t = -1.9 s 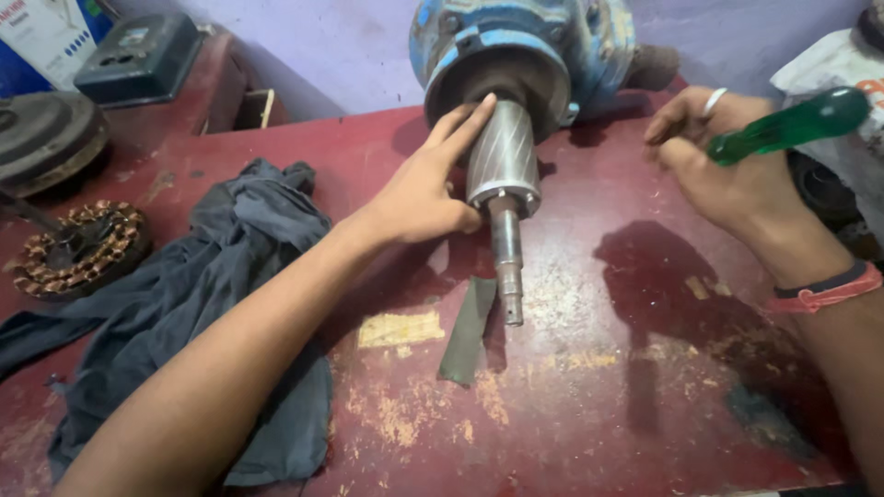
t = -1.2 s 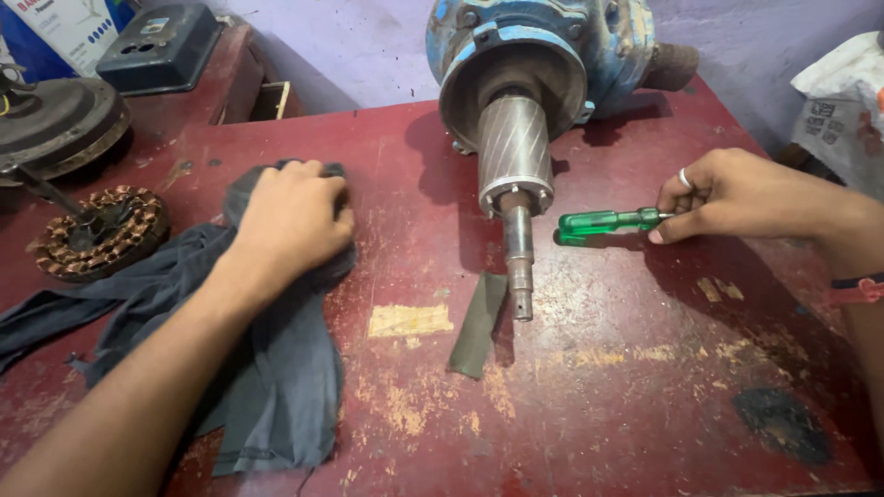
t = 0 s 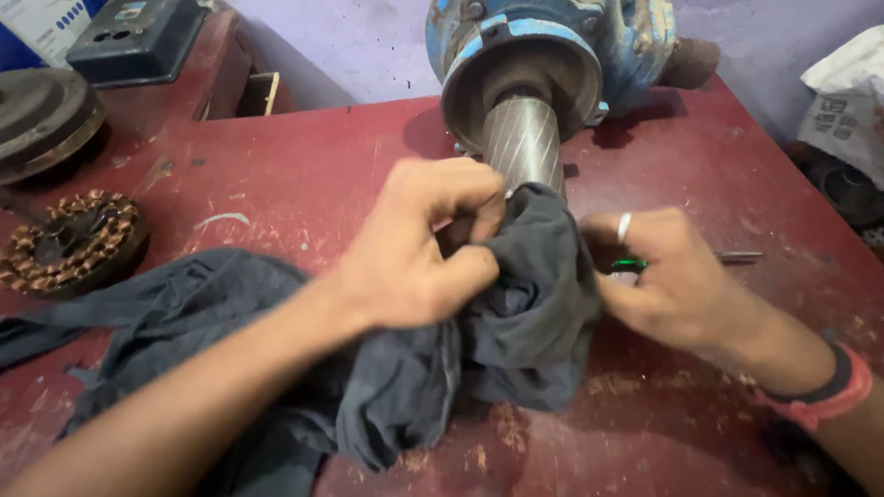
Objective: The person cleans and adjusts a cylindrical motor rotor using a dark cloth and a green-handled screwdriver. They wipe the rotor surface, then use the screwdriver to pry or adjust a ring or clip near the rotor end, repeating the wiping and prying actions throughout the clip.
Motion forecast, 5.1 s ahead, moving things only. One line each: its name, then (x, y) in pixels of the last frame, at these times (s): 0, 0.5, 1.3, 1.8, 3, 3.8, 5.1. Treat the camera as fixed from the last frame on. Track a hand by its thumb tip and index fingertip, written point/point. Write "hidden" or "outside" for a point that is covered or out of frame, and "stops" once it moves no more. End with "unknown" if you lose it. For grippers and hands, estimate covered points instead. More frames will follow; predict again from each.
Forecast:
dark grey cloth: (352, 352) (341, 282) (349, 288) (361, 277) (363, 290) (365, 295) (362, 283)
left hand: (475, 257)/(456, 243) (504, 244)/(516, 221) (524, 291)/(517, 210) (548, 300)/(505, 210) (545, 303)/(507, 196) (544, 289)/(526, 232) (538, 287)/(511, 199)
right hand: (573, 273)/(549, 250) (570, 272)/(573, 238) (556, 279)/(568, 224) (544, 268)/(555, 197) (566, 276)/(562, 217) (541, 313)/(561, 201) (533, 325)/(555, 198)

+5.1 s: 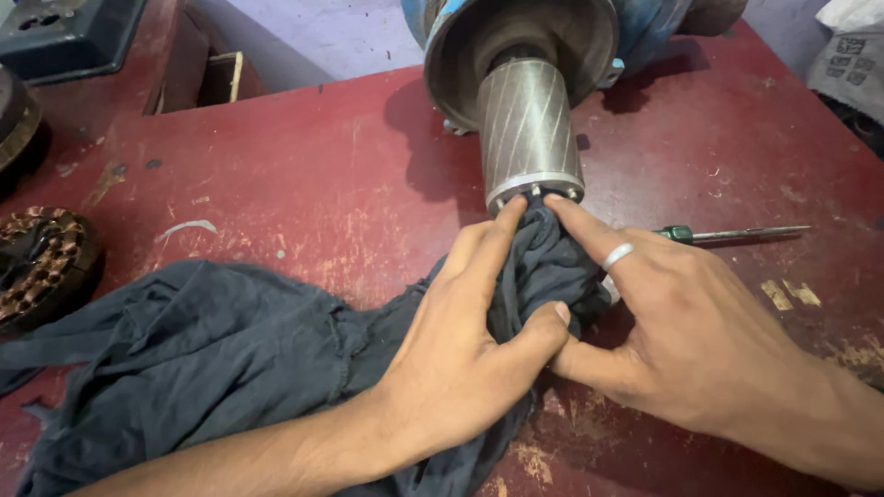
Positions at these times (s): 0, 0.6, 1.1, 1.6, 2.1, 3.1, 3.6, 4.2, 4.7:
left hand: (559, 312)/(516, 199) (559, 321)/(516, 198) (569, 338)/(505, 203) (575, 327)/(517, 203) (499, 216)/(526, 247) (515, 212)/(541, 241) (542, 244)/(564, 269) (580, 299)/(543, 208) (593, 330)/(522, 198)
right hand: (552, 348)/(570, 190) (571, 352)/(566, 195) (568, 378)/(578, 197) (565, 375)/(542, 212) (582, 246)/(566, 211) (569, 219)/(568, 213) (557, 210)/(569, 252) (576, 209)/(571, 237) (578, 267)/(548, 194)

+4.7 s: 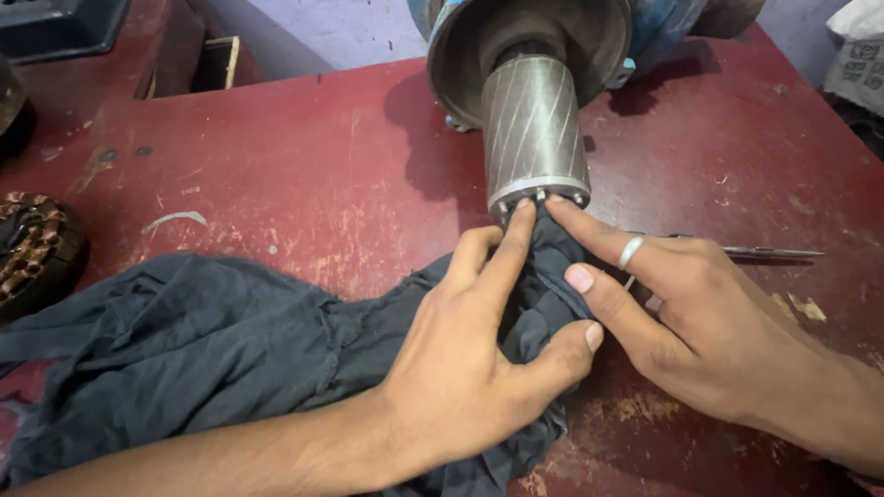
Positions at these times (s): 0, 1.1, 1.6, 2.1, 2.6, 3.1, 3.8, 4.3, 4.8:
dark grey cloth: (318, 345) (318, 346) (321, 340) (318, 343) (313, 348) (312, 387) (245, 326) stops
strip of sandpaper: hidden hidden hidden hidden hidden (562, 496) (535, 484) (530, 453) (589, 271)
left hand: (590, 342)/(520, 203) (583, 360)/(523, 204) (586, 360)/(506, 203) (580, 364)/(526, 199) (582, 365)/(507, 229) (393, 261)/(409, 185) (476, 220)/(470, 203) (466, 204)/(461, 198) (527, 321)/(543, 265)
right hand: (575, 277)/(547, 200) (572, 297)/(555, 228) (578, 303)/(572, 203) (574, 312)/(573, 213) (590, 321)/(579, 238) (695, 237)/(683, 228) (572, 482)/(558, 436) (583, 435)/(539, 407) (595, 270)/(591, 250)

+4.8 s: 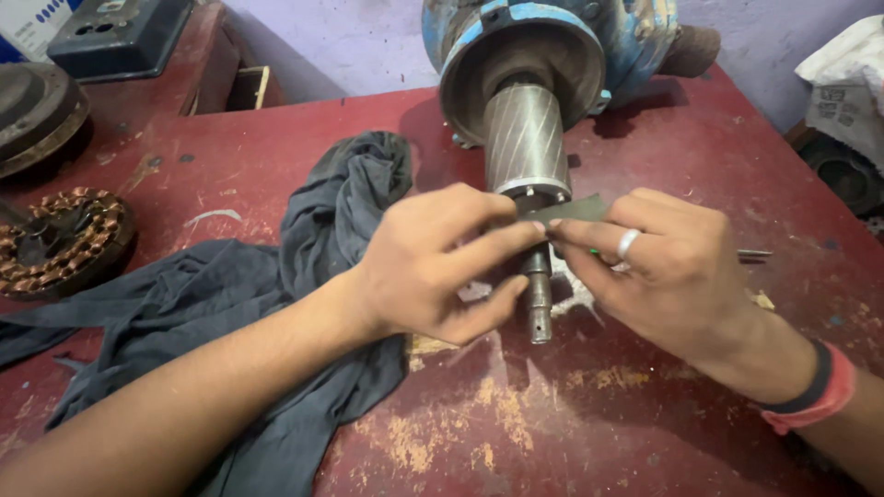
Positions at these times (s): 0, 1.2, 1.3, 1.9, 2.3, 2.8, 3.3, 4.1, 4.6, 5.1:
strip of sandpaper: (552, 217) (537, 188) (538, 192) (526, 202) (527, 201) (529, 204) (524, 203) (520, 200) stops
left hand: (514, 273)/(525, 227) (518, 271)/(515, 198) (523, 276)/(514, 201) (515, 228)/(504, 248) (509, 211)/(547, 262) (513, 207)/(565, 246) (512, 214)/(539, 237) (515, 213)/(543, 236) (518, 232)/(538, 239) (509, 215)/(532, 242)
right hand: (571, 247)/(567, 230) (557, 263)/(550, 225) (566, 248)/(552, 228) (552, 212)/(540, 250) (545, 210)/(549, 255) (560, 204)/(563, 249) (557, 210)/(566, 190) (554, 223)/(556, 204) (523, 232)/(553, 203) (544, 204)/(554, 253)

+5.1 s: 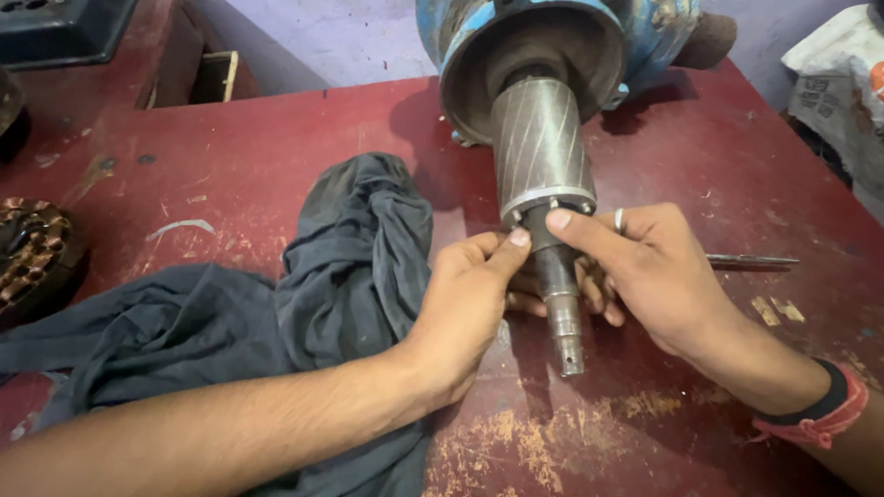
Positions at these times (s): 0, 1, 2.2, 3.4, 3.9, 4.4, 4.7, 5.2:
strip of sandpaper: (543, 229) (543, 232) (544, 249) (557, 273) (552, 248) (556, 258) (558, 256) (553, 244)
left hand: (523, 232)/(549, 262) (527, 231)/(522, 262) (527, 230)/(518, 253) (550, 259)/(530, 288) (532, 248)/(537, 286) (541, 260)/(525, 283) (538, 265)/(523, 287) (540, 255)/(525, 282)
right hand: (563, 219)/(574, 274) (562, 218)/(578, 271) (539, 233)/(535, 265) (564, 246)/(554, 287) (566, 240)/(583, 297) (555, 263)/(605, 331) (548, 263)/(615, 332) (566, 228)/(579, 301)

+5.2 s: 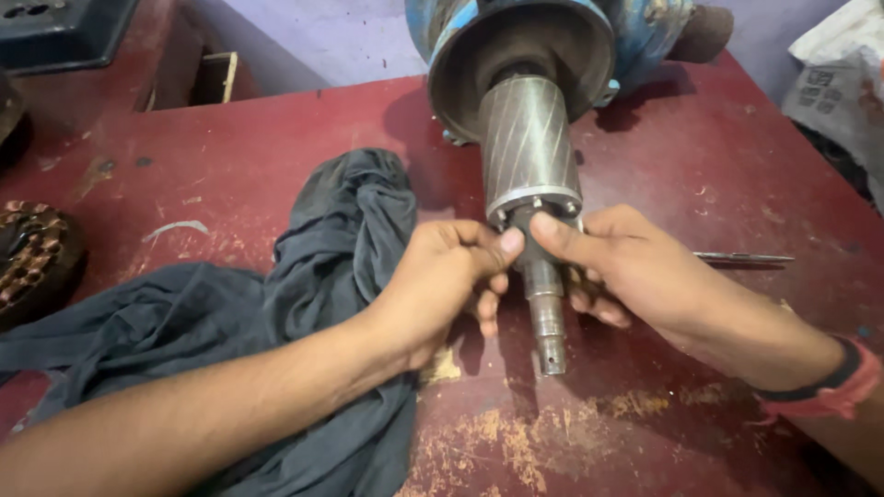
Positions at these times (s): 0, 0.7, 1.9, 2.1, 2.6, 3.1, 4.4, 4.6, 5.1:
green-handled screwdriver: (667, 254) (667, 254) (667, 254) (667, 254) (667, 254) (667, 254) (667, 249) (672, 251) (833, 107)
strip of sandpaper: (532, 236) (535, 244) (531, 227) (533, 228) (533, 230) (528, 223) (503, 302) (427, 194) (467, 260)
left hand: (519, 247)/(506, 274) (513, 234)/(514, 281) (523, 214)/(515, 293) (522, 215)/(517, 287) (518, 221)/(511, 288) (518, 220)/(501, 280) (484, 290)/(449, 302) (364, 149)/(386, 157) (469, 195)/(448, 224)
right hand: (543, 220)/(558, 292) (539, 235)/(572, 308) (550, 233)/(560, 290) (547, 233)/(573, 286) (542, 249)/(556, 266) (538, 222)/(571, 278) (726, 283)/(718, 237) (723, 272)/(720, 255) (796, 221)/(781, 211)

